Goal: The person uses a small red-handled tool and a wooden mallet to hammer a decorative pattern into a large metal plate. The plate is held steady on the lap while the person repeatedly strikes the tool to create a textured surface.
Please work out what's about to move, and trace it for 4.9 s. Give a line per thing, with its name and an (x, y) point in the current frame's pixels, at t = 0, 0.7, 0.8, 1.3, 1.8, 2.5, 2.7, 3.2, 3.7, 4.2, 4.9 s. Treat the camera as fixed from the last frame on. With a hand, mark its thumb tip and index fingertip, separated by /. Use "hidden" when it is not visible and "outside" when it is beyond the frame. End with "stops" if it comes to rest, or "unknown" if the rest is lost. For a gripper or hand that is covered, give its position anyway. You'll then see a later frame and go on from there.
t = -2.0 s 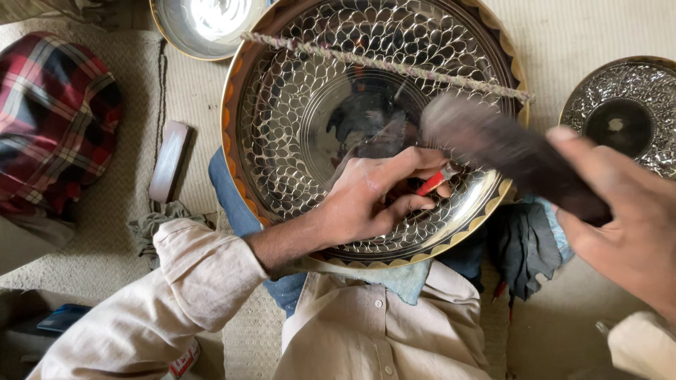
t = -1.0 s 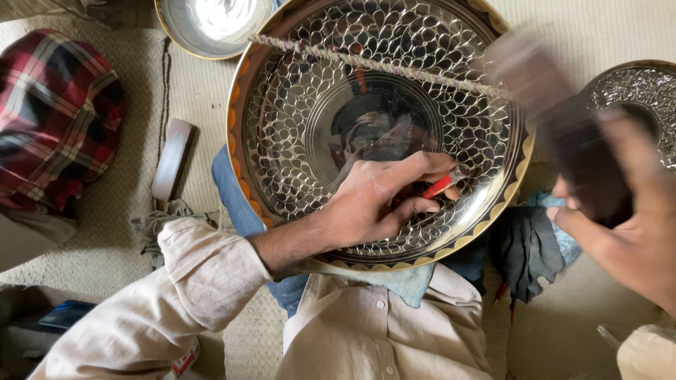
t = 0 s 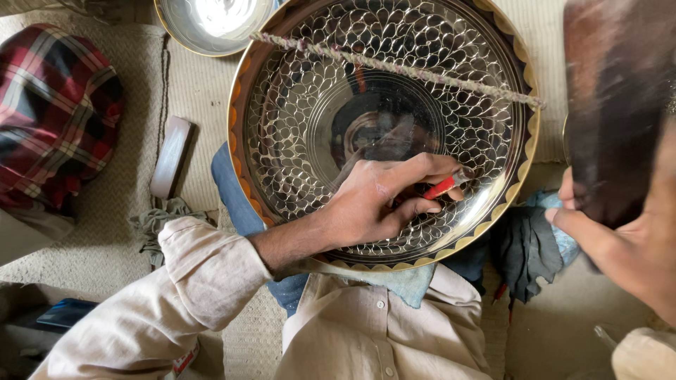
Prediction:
dark wooden mallet: (617, 118) (521, 156) (548, 142) (613, 124) (516, 163) (643, 193) (506, 164) (600, 134) (522, 170) (542, 181) (618, 235)
left hand: (427, 202)/(456, 165) (429, 203)/(454, 166) (430, 202)/(458, 165) (430, 203)/(455, 164) (438, 205)/(459, 165) (422, 200)/(457, 167) (428, 203)/(458, 168) (433, 205)/(458, 168) (435, 207)/(462, 168) (435, 192)/(452, 161) (436, 206)/(471, 168)
right hand: (557, 208)/(582, 129) (556, 207)/(564, 147) (557, 209)/(575, 144) (552, 211)/(581, 147) (555, 213)/(561, 145) (567, 204)/(597, 196) (553, 211)/(583, 173) (554, 210)/(595, 128) (567, 218)/(572, 172) (539, 231)/(587, 170) (515, 261)/(573, 232)

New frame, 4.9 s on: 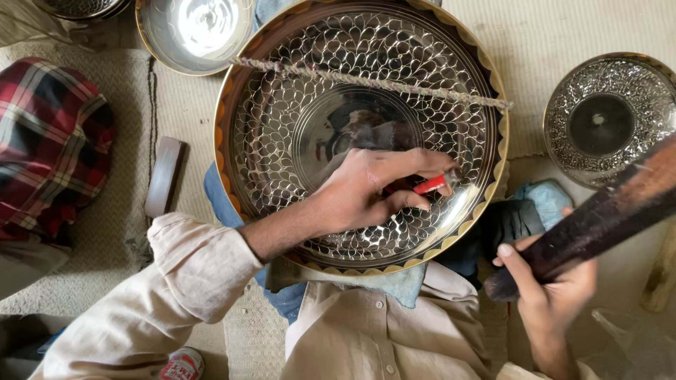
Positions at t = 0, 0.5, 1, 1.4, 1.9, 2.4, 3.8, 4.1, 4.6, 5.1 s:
dark wooden mallet: (602, 216) (641, 273) (587, 168) (621, 149) (625, 143) (619, 142) (505, 175) (562, 151) (598, 142) (531, 160)
left hand: (424, 200)/(452, 161) (428, 211)/(454, 174) (432, 212)/(458, 169) (430, 209)/(458, 168) (430, 207)/(455, 164) (431, 206)/(459, 168) (421, 204)/(453, 177) (422, 198)/(452, 161) stops
right hand: (507, 250)/(560, 217) (573, 250)/(592, 236) (542, 237)/(562, 184) (535, 220)/(577, 179) (543, 214)/(573, 188) (542, 209)/(574, 174) (546, 219)/(565, 151) (540, 220)/(572, 154) (545, 212)/(574, 166) (547, 216)/(559, 158)

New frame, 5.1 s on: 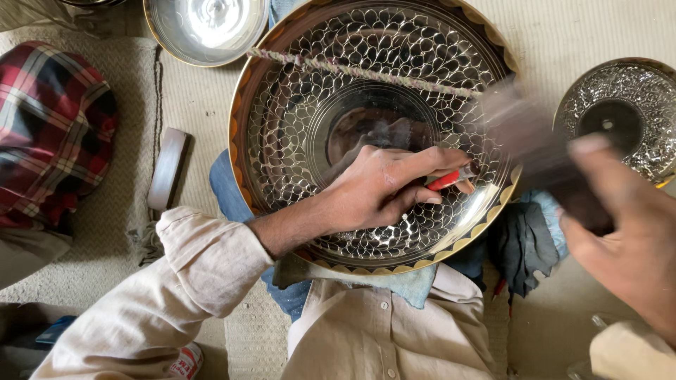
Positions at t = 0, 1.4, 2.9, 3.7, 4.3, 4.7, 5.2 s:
dark wooden mallet: (544, 158) (508, 355) (590, 177) (531, 162) (526, 202) (537, 215) (508, 211)
small red-handled chisel: (448, 179) (374, 176) (356, 237) (323, 179) (326, 163) (368, 196) (385, 198)
large gold-rimmed metal plate: (378, 130) (378, 130) (377, 137) (369, 135) (378, 141) (387, 138) (392, 128)
left hand: (434, 192)/(464, 157) (379, 196)/(382, 157) (374, 249)/(369, 222) (311, 174)/(313, 163) (314, 156)/(317, 145) (368, 213)/(374, 173) (379, 219)/(387, 177)
right hand: (557, 215)/(574, 157) (527, 277)/(561, 253) (510, 201)/(537, 176) (465, 232)/(483, 219) (450, 253)/(461, 244) (470, 240)/(485, 227) (487, 284)/(521, 216)

